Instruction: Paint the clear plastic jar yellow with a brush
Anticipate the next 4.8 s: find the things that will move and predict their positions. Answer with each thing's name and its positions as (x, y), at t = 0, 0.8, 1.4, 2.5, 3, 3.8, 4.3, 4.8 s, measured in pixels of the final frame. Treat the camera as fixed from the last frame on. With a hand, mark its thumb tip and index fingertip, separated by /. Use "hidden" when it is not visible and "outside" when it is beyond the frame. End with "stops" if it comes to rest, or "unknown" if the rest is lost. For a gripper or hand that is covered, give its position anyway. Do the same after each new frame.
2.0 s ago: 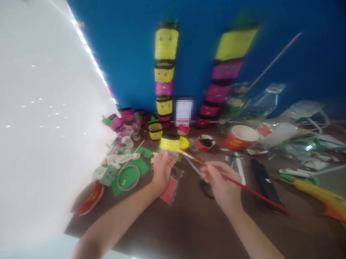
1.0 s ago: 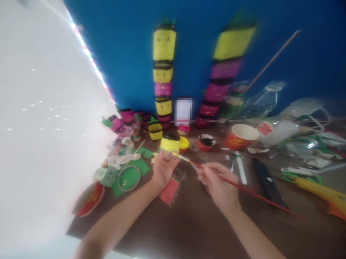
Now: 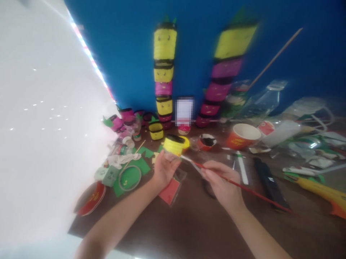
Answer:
long red paintbrush: (239, 186) (243, 183) (244, 185) (243, 183) (236, 175) stops
right hand: (204, 170)/(204, 168) (209, 169)/(208, 168) (207, 168)/(207, 168) (207, 167)/(209, 167) (209, 161)/(205, 163) (209, 161)/(206, 162) (211, 161)/(210, 163) (207, 161)/(204, 162)

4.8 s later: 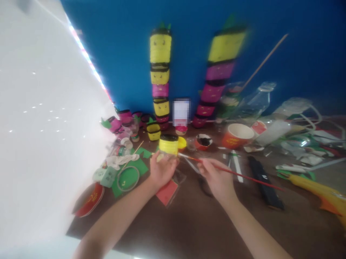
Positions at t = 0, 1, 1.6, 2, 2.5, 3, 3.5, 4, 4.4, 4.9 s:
clear plastic jar with yellow paint and black rim: (168, 147) (166, 147) (167, 147) (167, 148) (169, 148) (169, 148) (167, 148) (167, 148) (163, 153) (169, 149)
long red paintbrush: (230, 172) (233, 183) (233, 185) (231, 184) (229, 177) (230, 177) (230, 176) (233, 176) (231, 169) (231, 165)
left hand: (160, 150)/(171, 150) (158, 150)/(168, 151) (159, 150)/(168, 152) (160, 149)/(167, 152) (161, 150)/(169, 151) (160, 149)/(172, 150) (158, 150)/(174, 149) (159, 150)/(171, 148) (162, 154)/(170, 160) (160, 154)/(173, 152)
right hand: (203, 159)/(200, 161) (200, 165)/(199, 163) (200, 166)/(198, 166) (200, 165)/(197, 165) (201, 160)/(197, 163) (201, 161)/(197, 164) (203, 162)/(201, 163) (204, 161)/(203, 163) (218, 157)/(219, 159) (224, 156)/(223, 157)

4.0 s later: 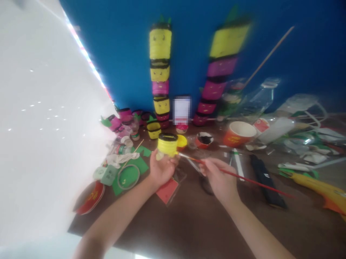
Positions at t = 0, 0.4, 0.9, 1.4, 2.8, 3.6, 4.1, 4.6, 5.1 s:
clear plastic jar with yellow paint and black rim: (167, 146) (163, 151) (169, 147) (157, 136) (160, 142) (162, 142) (166, 145) stops
long red paintbrush: (234, 175) (233, 167) (232, 163) (224, 158) (216, 144) (231, 167) (226, 181) stops
left hand: (159, 148)/(171, 146) (162, 152)/(170, 158) (160, 152)/(173, 150) (158, 147)/(154, 137) (153, 149)/(158, 146) (159, 151)/(162, 146) (165, 155)/(160, 148) stops
right hand: (205, 159)/(204, 162) (220, 155)/(220, 157) (225, 154)/(224, 155) (222, 156)/(221, 153) (188, 141)/(186, 144) (205, 153)/(206, 153) (195, 164)/(194, 163) stops

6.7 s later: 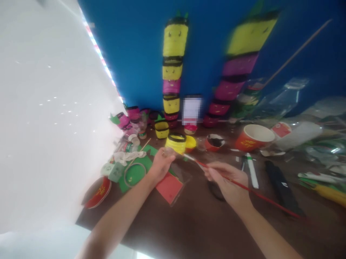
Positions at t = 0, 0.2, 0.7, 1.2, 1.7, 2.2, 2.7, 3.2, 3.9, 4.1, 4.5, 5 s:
long red paintbrush: (244, 188) (245, 187) (243, 191) (246, 190) (243, 190) (243, 190) (244, 190) (245, 191) (240, 194) (240, 194) (240, 193) (245, 192)

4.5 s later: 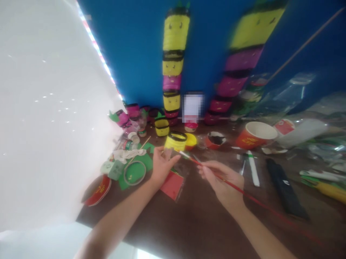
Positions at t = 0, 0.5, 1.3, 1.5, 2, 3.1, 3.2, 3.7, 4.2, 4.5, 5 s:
right hand: (204, 166)/(202, 166) (208, 166)/(206, 166) (208, 164)/(205, 164) (212, 166)/(209, 165) (203, 168)/(201, 168) (202, 163)/(197, 164) (201, 163)/(196, 164) (207, 163)/(202, 163) stops

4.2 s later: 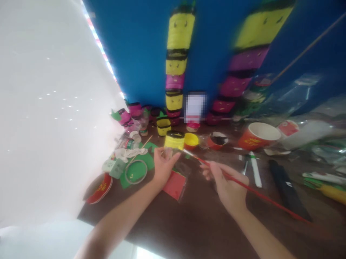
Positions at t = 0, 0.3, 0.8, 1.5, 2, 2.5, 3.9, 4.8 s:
long red paintbrush: (247, 188) (247, 187) (247, 186) (250, 181) (251, 181) (250, 181) (253, 182) (247, 187)
right hand: (210, 162)/(204, 163) (210, 162)/(204, 163) (210, 161)/(204, 163) (215, 158)/(209, 160) (218, 159)/(211, 160) (217, 157)/(211, 160) (219, 159)/(212, 161) (213, 161)/(205, 162)

